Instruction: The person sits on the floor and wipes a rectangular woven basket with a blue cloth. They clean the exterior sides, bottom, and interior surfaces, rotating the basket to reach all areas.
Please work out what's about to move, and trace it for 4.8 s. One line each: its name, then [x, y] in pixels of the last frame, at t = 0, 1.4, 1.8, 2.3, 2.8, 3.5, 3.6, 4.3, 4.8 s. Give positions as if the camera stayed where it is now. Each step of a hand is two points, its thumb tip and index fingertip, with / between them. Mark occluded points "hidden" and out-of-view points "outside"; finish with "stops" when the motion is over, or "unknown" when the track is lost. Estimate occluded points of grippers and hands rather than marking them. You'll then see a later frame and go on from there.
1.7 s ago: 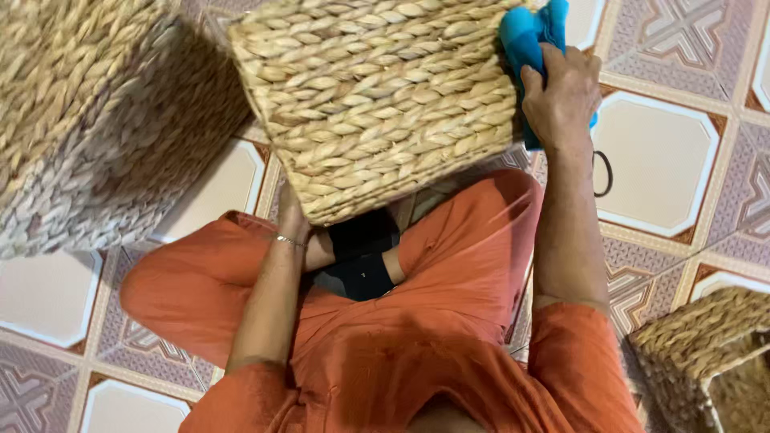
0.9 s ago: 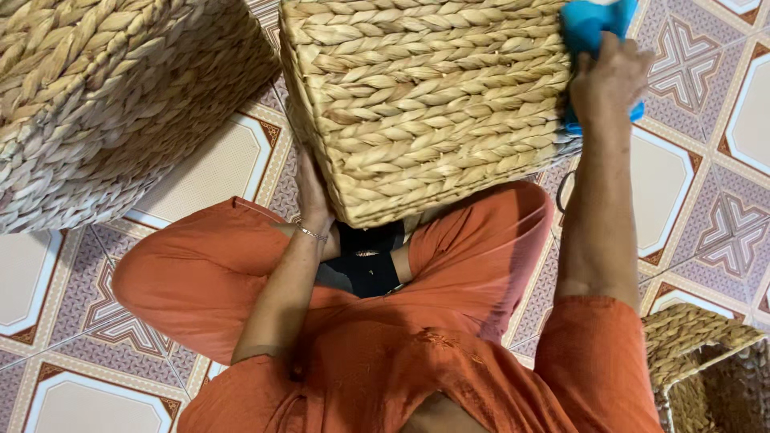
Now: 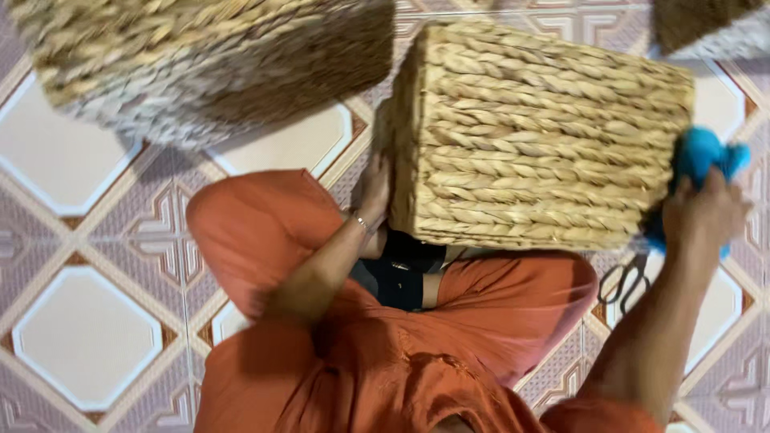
rectangular woven basket: [535, 142] [530, 140] [531, 142] [529, 135] [528, 146] [531, 154] [527, 152] [535, 151] [551, 155]
blue cloth: [704, 168] [650, 170] [652, 166] [650, 164] [551, 137] [551, 175] [660, 190] [557, 182] [497, 165]
large woven basket: [211, 60] hidden [223, 13] [334, 11] stops
right hand: [686, 190]/[702, 182] [637, 208]/[653, 195] [638, 207]/[650, 192] [632, 192]/[645, 179] [565, 157]/[556, 150] [558, 203]/[568, 192] [664, 225]/[682, 196] [547, 209]/[552, 196] [485, 211]/[485, 193]

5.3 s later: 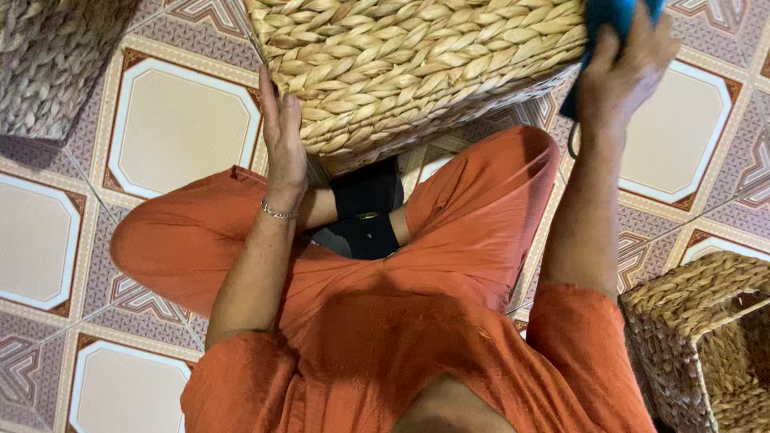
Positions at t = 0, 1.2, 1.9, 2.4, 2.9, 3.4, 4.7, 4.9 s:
rectangular woven basket: [415, 60] [440, 41] [420, 13] [383, 15] outside [333, 8] [371, 55] [381, 50]
blue cloth: [611, 26] [639, 58] [573, 68] [595, 42] [250, 59] outside outside outside
left hand: [288, 96]/[263, 62] [269, 20]/[296, 12] outside [192, 46]/outside [209, 36]/outside [205, 35]/outside [254, 128]/[208, 96] [261, 137]/[219, 101]
right hand: [606, 41]/[630, 5] [647, 45]/[644, 35] [568, 62]/[582, 45] [603, 35]/[615, 19] [298, 104]/[273, 84] outside [490, 50]/[461, 15] outside

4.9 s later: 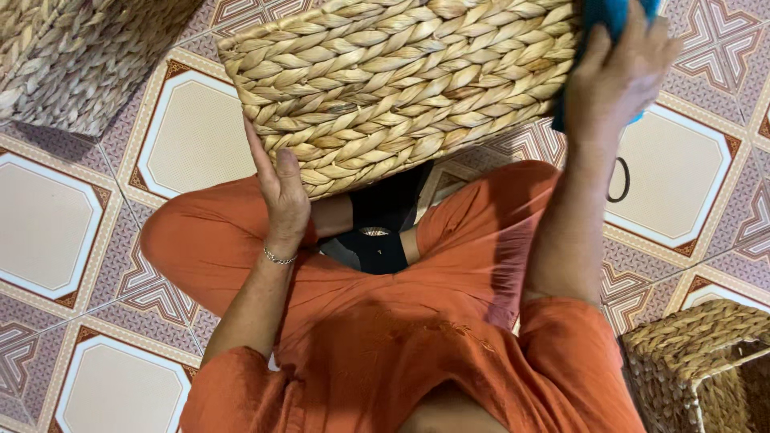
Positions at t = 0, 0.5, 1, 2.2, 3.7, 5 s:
rectangular woven basket: [403, 84] [424, 78] [404, 85] [471, 45] [399, 42] [365, 60]
blue cloth: [611, 30] [312, 106] [506, 41] [718, 75] [349, 53] [566, 44]
left hand: [286, 151]/[252, 116] [277, 158]/[257, 127] [280, 146]/[249, 113] [294, 81]/[271, 61] outside/[218, 5] unknown
right hand: [607, 41]/[631, 6] [342, 140]/[321, 125] [499, 89]/[495, 45] [724, 67]/[714, 49] [416, 73]/[379, 54] outside

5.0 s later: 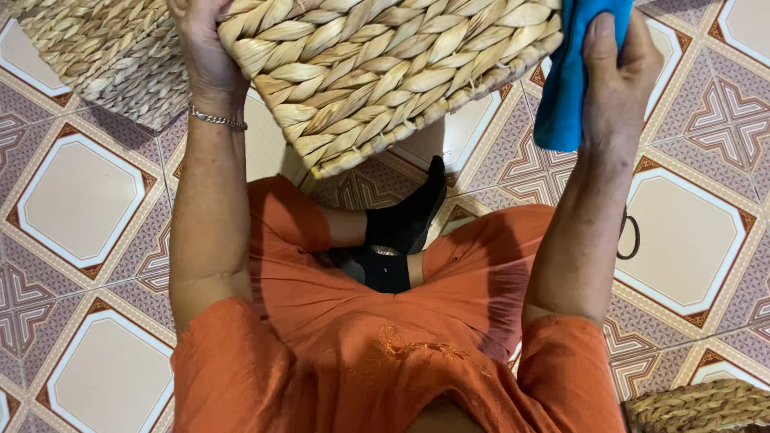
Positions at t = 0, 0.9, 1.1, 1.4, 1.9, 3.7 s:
rectangular woven basket: [385, 66] [234, 90] [239, 83] [285, 117] [414, 107] hidden
blue cloth: [577, 70] [427, 96] [468, 114] [504, 124] [532, 175] [384, 198]
right hand: [599, 24]/[582, 28] [428, 120]/[435, 101] [468, 100]/[462, 97] [510, 109]/[507, 94] [581, 128]/[579, 111] [393, 224]/[379, 202]

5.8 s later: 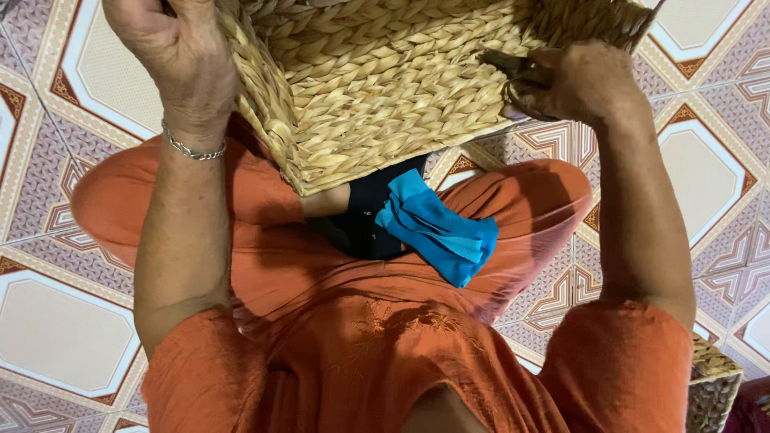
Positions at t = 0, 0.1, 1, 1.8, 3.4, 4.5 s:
rectangular woven basket: hidden hidden [410, 66] [410, 66] [428, 32] [416, 20]
blue cloth: [438, 229] [438, 229] [438, 229] [438, 229] [438, 229] [420, 217]
black scissors: [517, 75] [515, 75] [514, 93] [498, 86] [537, 77] [620, 159]
right hand: [519, 103]/[533, 59] [516, 103]/[527, 65] [504, 115]/[529, 91] [494, 110]/[512, 81] [528, 96]/[553, 68] [417, 255]/[409, 197]

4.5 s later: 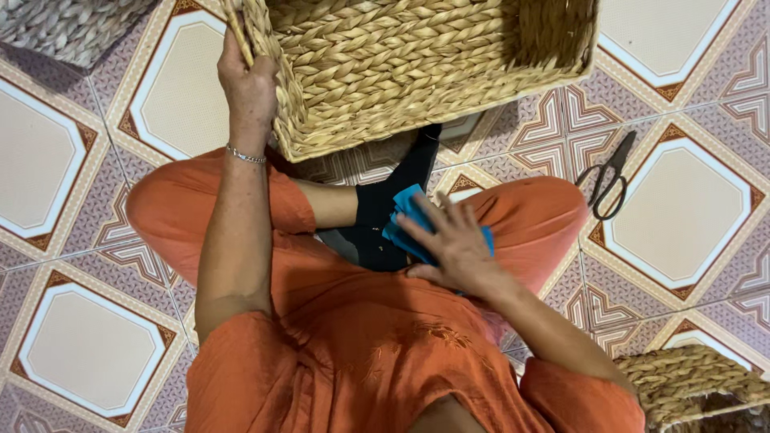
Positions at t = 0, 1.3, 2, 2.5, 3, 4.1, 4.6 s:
rectangular woven basket: [415, 60] [408, 61] [427, 86] [426, 87] [436, 88] [424, 58] [432, 56]
blue cloth: [421, 226] [420, 106] [371, 150] [475, 107] [510, 99] hidden outside
left hand: [264, 56]/[253, 8] [281, 64]/[262, 33] [293, 80]/[277, 51] [300, 89]/[267, 55] [298, 92]/[281, 60] [319, 121]/[297, 77] [318, 113]/[290, 78]
right hand: [423, 269]/[414, 214] [445, 143]/[431, 115] [407, 190]/[381, 148] [479, 138]/[484, 103] [512, 129]/[516, 98] unknown

